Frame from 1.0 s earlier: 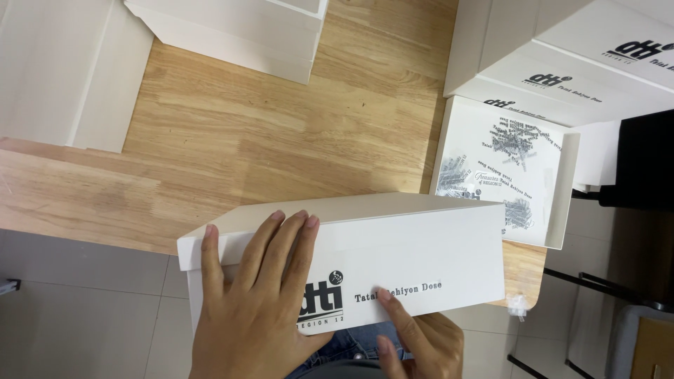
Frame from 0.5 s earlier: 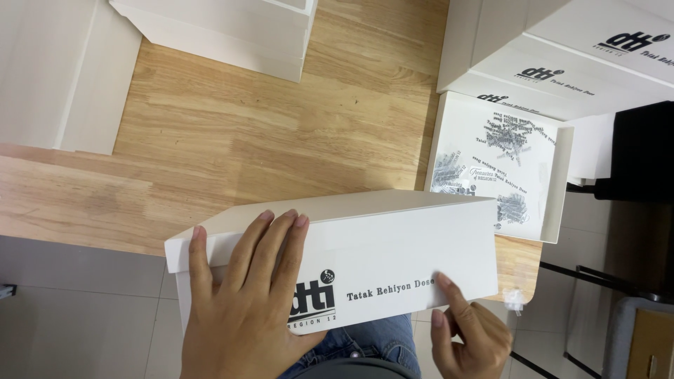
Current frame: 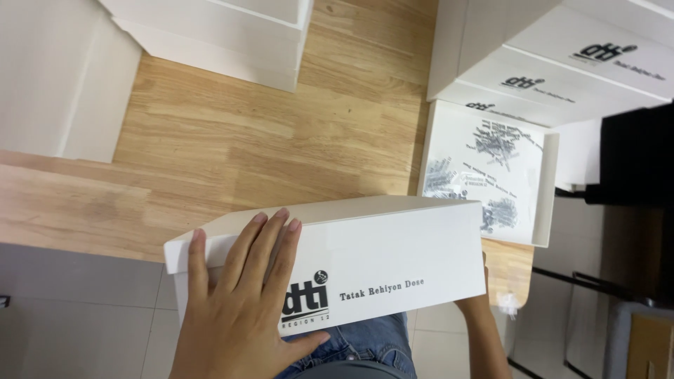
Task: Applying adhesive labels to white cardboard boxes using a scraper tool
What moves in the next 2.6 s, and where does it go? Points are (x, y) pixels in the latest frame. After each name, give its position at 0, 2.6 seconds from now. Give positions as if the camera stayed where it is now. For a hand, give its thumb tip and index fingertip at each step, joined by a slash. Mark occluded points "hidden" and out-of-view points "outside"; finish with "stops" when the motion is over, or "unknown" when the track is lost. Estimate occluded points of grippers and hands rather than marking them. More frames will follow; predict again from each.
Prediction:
white cardboard box with dti logo: (332, 263) (340, 281)
left hand: (328, 333)/(293, 222) (372, 340)/(339, 234)
right hand: (476, 262)/(483, 244) (446, 280)/(485, 242)

